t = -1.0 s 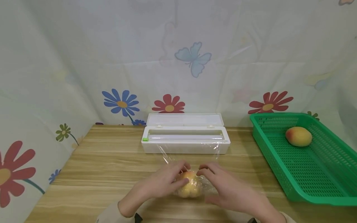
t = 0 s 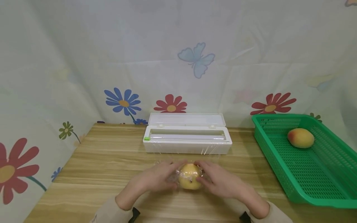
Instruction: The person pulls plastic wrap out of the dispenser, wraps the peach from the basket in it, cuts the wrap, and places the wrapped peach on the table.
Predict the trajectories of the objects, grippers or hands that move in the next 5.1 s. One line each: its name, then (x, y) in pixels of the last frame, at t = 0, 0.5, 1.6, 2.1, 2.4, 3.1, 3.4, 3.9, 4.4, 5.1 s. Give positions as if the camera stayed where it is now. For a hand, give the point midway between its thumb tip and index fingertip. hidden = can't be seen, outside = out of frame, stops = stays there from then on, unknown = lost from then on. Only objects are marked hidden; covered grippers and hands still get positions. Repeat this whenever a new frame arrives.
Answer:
yellow-red peach: (190, 177) (190, 171) (190, 161) (188, 161) (187, 161) (183, 161) stops
clear plastic wrap sheet: (190, 161) (188, 157) (190, 155) (186, 155) (180, 159) (167, 161) stops
left hand: (186, 172) (184, 167) (189, 162) (187, 160) (175, 145) (154, 134) stops
right hand: (197, 169) (196, 161) (199, 153) (195, 155) (194, 152) (176, 138) (163, 136) (154, 134) (151, 139) (152, 137)

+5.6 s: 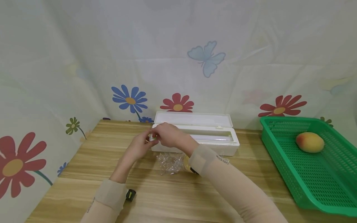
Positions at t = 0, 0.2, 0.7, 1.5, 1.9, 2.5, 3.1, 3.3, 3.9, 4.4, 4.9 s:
yellow-red peach: (188, 163) (188, 163) (188, 163) (188, 163) (188, 163) (188, 163) (188, 163) (188, 163) (195, 175) stops
clear plastic wrap sheet: (176, 162) (176, 162) (176, 162) (176, 162) (176, 162) (176, 162) (176, 162) (176, 162) (186, 166) (186, 165) (184, 169)
green slide cutter: (156, 137) (157, 137) hidden hidden hidden hidden hidden hidden (236, 141) stops
right hand: (158, 136) (160, 137) (172, 138) (198, 139) (211, 140) (226, 142) (234, 142) (231, 142) (198, 172) (196, 170) (197, 168)

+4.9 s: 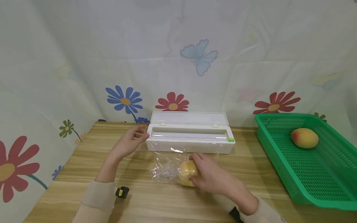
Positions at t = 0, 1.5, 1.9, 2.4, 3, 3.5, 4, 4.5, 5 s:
yellow-red peach: (189, 173) (191, 178) (192, 180) (193, 181) (192, 176) (192, 171) (191, 169) (193, 166) (195, 158)
clear plastic wrap sheet: (179, 168) (190, 177) (192, 178) (191, 181) (185, 178) (190, 171) (190, 169) (193, 164) (194, 157)
left hand: (152, 130) (190, 175) (191, 176) (193, 173) (189, 165) (191, 166) (191, 158) (190, 160) (191, 150)
right hand: (193, 167) (193, 168) (192, 166) (196, 166) (194, 173) (194, 170) (193, 169) (197, 163) (197, 156)

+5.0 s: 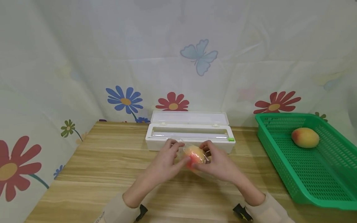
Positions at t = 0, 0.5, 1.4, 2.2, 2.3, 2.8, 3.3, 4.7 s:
yellow-red peach: (194, 157) (193, 151) (189, 150) (187, 150) (187, 150) (187, 155) (189, 153) (182, 142)
clear plastic wrap sheet: (194, 157) (193, 150) (189, 148) (187, 149) (187, 149) (186, 154) (189, 153) (188, 141)
left hand: (191, 150) (193, 146) (193, 144) (192, 145) (193, 146) (195, 154) (195, 153) (186, 139)
right hand: (198, 156) (196, 152) (196, 152) (194, 152) (194, 152) (192, 155) (194, 154) (202, 144)

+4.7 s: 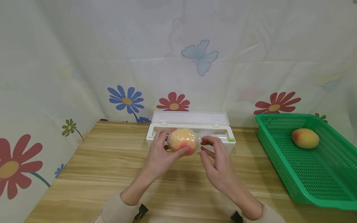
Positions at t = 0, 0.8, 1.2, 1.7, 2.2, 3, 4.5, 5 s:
yellow-red peach: (183, 141) (189, 146) (190, 147) (191, 148) (191, 153) (189, 147) (193, 148) (194, 146)
clear plastic wrap sheet: (189, 141) (191, 145) (191, 145) (191, 147) (191, 151) (189, 146) (193, 148) (194, 146)
left hand: (187, 138) (193, 144) (194, 144) (194, 146) (194, 153) (191, 147) (197, 151) (195, 148)
right hand: (203, 144) (208, 143) (203, 147) (198, 147) (198, 151) (197, 147) stops

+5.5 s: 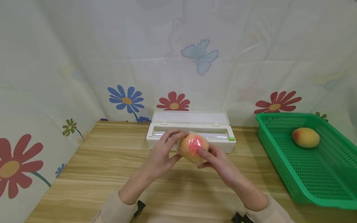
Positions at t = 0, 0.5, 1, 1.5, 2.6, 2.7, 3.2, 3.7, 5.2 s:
yellow-red peach: (194, 148) (195, 146) (192, 151) (162, 153) (115, 140) (112, 139) (104, 140) stops
clear plastic wrap sheet: (194, 147) (195, 146) (192, 151) (162, 153) (115, 140) (112, 139) (104, 140) stops
left hand: (189, 144) (192, 148) (196, 152) (168, 151) (119, 135) (117, 134) (108, 134) (110, 132) (163, 136)
right hand: (197, 146) (199, 146) (196, 153) (205, 158) (222, 139) (222, 139) (220, 140) (220, 140) (223, 137)

